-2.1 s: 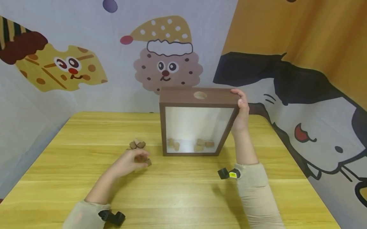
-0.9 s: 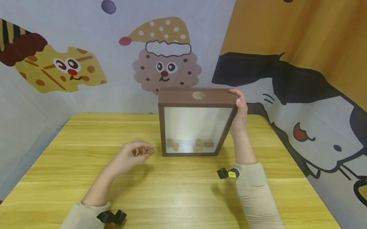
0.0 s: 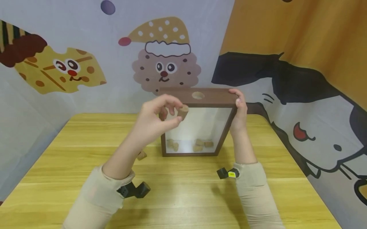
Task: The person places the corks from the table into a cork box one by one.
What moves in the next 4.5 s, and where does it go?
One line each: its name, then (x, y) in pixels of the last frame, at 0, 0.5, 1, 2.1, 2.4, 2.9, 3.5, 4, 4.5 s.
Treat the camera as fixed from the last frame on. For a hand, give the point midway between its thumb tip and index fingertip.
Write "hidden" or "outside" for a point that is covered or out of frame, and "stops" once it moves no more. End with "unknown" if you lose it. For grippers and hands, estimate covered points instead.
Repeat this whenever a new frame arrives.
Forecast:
tan cork: (183, 112) (197, 88) (199, 91) (169, 140) stops
tan cork: hidden hidden hidden hidden hidden (129, 153) (129, 153) (129, 153) (136, 148)
left hand: (181, 113) (195, 89) (199, 89) (172, 121) (156, 134) (135, 144) (130, 153) (132, 154) (140, 149)

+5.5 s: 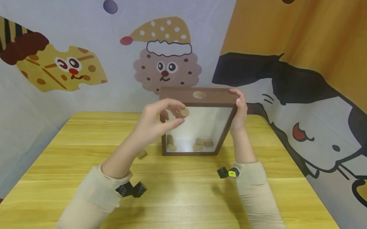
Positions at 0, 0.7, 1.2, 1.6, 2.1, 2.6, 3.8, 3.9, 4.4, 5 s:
tan cork: (183, 113) (199, 82) (199, 85) (180, 141) stops
tan cork: hidden hidden hidden hidden hidden hidden (132, 143) (132, 143) (134, 136) (157, 124)
left hand: (184, 114) (201, 83) (201, 84) (201, 85) (181, 112) (145, 130) (134, 146) (134, 145) (135, 135) (159, 124)

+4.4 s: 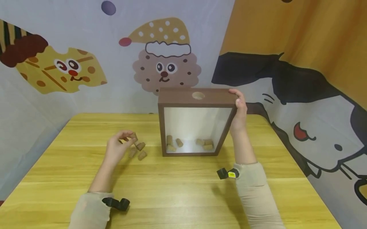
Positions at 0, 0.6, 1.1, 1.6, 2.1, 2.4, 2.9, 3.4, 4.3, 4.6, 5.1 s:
tan cork: (134, 137) (156, 125) (188, 93) (197, 87) (174, 142) stops
left hand: (134, 137) (157, 125) (191, 97) (199, 87) (200, 88) (196, 90) (176, 112) (148, 131) (133, 149) (134, 151) (133, 149)

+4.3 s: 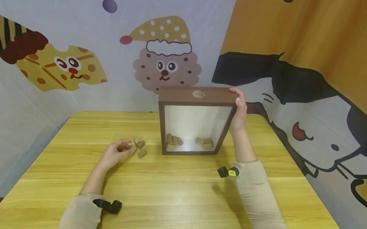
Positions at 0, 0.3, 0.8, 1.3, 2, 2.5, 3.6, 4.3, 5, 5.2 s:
tan cork: (132, 151) (134, 150) (131, 147) (137, 138) (161, 119) (179, 97) (198, 89) (206, 138) stops
left hand: (133, 147) (134, 150) (133, 147) (138, 138) (160, 121) (180, 98) (200, 88) (187, 101) (142, 129) (135, 132)

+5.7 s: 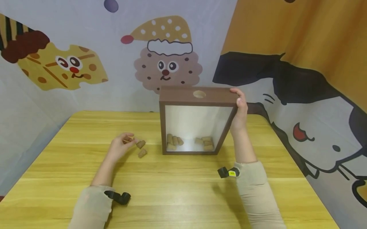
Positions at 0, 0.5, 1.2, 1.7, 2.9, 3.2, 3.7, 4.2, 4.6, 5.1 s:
tan cork: (136, 141) (137, 140) (137, 134) (144, 124) (197, 86) (199, 88) (193, 147) stops
left hand: (135, 138) (137, 138) (138, 133) (146, 123) (198, 85) (201, 86) (197, 89) (175, 109) (157, 125) (143, 134)

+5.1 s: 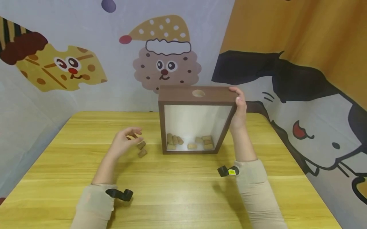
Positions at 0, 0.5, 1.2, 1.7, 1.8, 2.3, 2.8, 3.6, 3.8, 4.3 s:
tan cork: (141, 145) (141, 145) (140, 139) (140, 130) (142, 128) (155, 131) (181, 119) (198, 89) (197, 89) (194, 141)
left hand: (143, 134) (142, 143) (141, 138) (142, 128) (143, 127) (157, 130) (183, 119) (200, 87) stops

